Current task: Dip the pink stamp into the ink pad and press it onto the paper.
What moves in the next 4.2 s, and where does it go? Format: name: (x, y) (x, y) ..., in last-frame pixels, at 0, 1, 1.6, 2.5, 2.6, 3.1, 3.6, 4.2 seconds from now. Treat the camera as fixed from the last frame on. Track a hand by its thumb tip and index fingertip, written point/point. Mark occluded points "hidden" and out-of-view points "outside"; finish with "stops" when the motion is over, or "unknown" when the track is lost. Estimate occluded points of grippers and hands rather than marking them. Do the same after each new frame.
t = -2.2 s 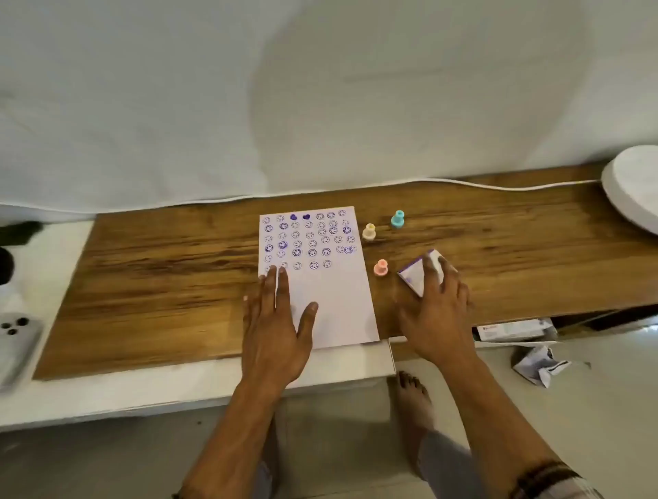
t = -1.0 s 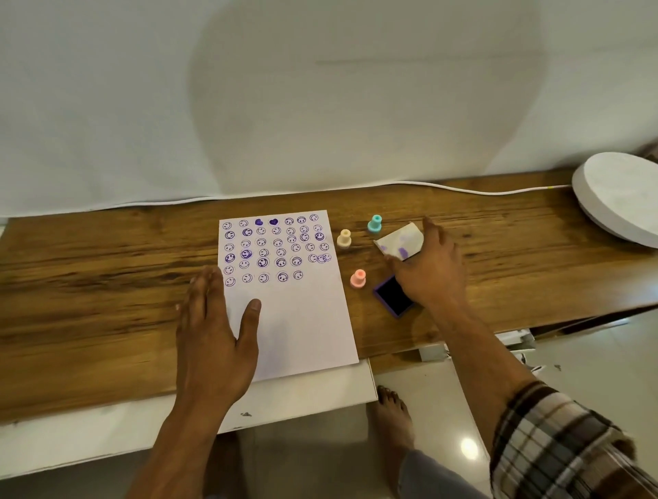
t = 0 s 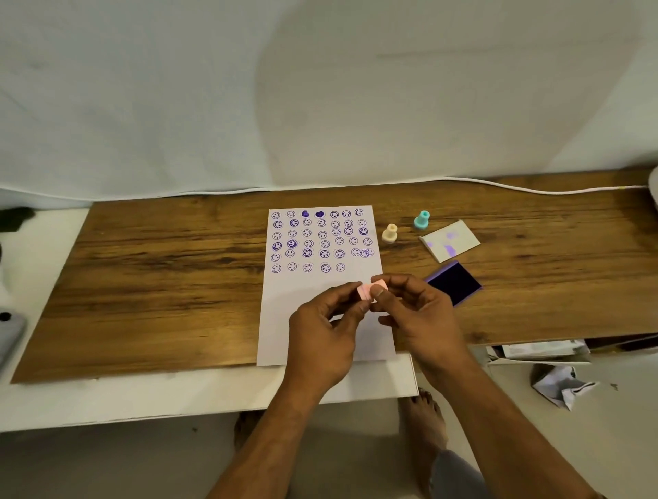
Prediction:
pink stamp: (375, 289) (443, 287) (404, 265) (353, 262) (353, 262) (352, 262) (386, 293) (373, 296)
small pink stamp cap: (363, 293) (333, 293) (327, 302) (328, 302) (329, 302) (329, 302) (357, 297) (360, 297)
left hand: (368, 304)/(362, 282) (337, 302)/(333, 289) (329, 309)/(323, 296) (330, 311)/(322, 298) (331, 311)/(322, 298) (331, 310)/(323, 294) (355, 307)/(353, 290) (356, 306)/(356, 289)
right hand: (376, 290)/(376, 279) (447, 290)/(449, 279) (407, 269)/(408, 254) (361, 266)/(355, 246) (363, 265)/(356, 246) (361, 266)/(354, 246) (391, 301)/(391, 285) (378, 304)/(378, 284)

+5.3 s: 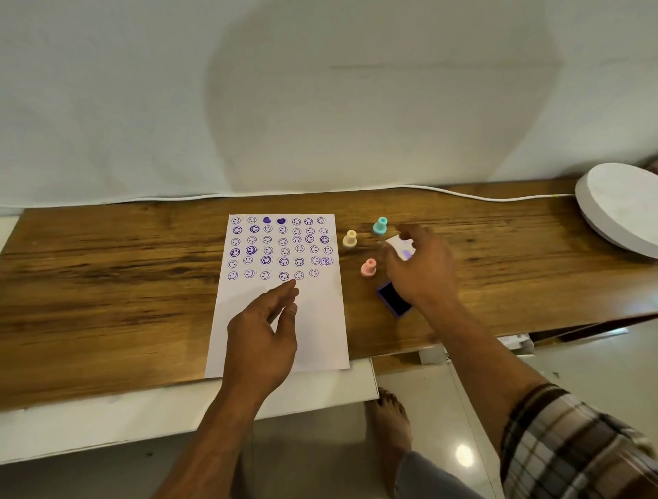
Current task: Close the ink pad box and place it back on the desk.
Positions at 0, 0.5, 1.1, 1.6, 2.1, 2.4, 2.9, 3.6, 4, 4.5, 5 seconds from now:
purple ink pad: (399, 296) (399, 296) (399, 296) (348, 323) (335, 327) (335, 328) (333, 326) (336, 327) (338, 322) (342, 326) (353, 307)
white ink-stained ink pad lid: (403, 246) (418, 234) (408, 291) (365, 333) (354, 332) (356, 331) (348, 330) (351, 330) (350, 328) (351, 329) (357, 310)
left hand: (294, 308)/(291, 282) (289, 309)/(288, 282) (299, 309)/(297, 282) (318, 312)/(348, 317) (320, 317)/(346, 319) (322, 315)/(342, 313) (324, 315)/(339, 308) (332, 316)/(342, 303) (339, 321)/(344, 303) (347, 324)/(348, 303) (338, 324)/(326, 302)
right hand: (383, 246)/(404, 224) (398, 242)/(444, 209) (382, 306)/(425, 261) (332, 369)/(374, 291) (330, 367)/(357, 280) (336, 367)/(359, 282) (332, 367)/(351, 284) (333, 367)/(352, 280) (329, 362)/(350, 279) (367, 316)/(369, 301) (379, 306)/(384, 302)

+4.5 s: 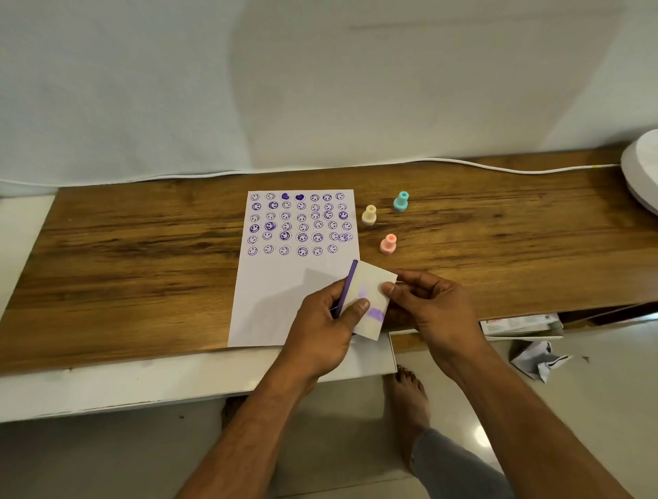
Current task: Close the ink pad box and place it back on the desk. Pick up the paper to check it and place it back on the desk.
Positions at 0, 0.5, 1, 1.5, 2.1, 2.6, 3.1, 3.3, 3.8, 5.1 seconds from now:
purple ink pad: (360, 296) (370, 277) (420, 277) (405, 280) (406, 269) (406, 269) (406, 269) (406, 269) (406, 269) hidden
white ink-stained ink pad lid: (368, 299) (374, 280) (425, 279) (408, 283) (412, 272) stops
white paper with purple stamp marks: (298, 262) (298, 262) (298, 262) (298, 262) (306, 262) (297, 255) (301, 226) (302, 230) (302, 228) (297, 263)
left hand: (365, 298)/(367, 277) (356, 298)/(344, 277) (298, 278)/(292, 261) (298, 288)/(277, 265) (286, 264)/(251, 255) (252, 286)/(251, 272) (261, 277)/(259, 263) (262, 276)/(259, 264) (260, 274)/(258, 261) (269, 293)/(247, 267)
right hand: (386, 290)/(388, 276) (398, 281)/(403, 278) (449, 270)/(456, 262) (406, 280)/(418, 266) (332, 322)/(338, 289) (337, 307)/(346, 275) (365, 277)/(368, 273) (367, 277)/(368, 273) (367, 277)/(368, 273) (326, 271)/(352, 218)

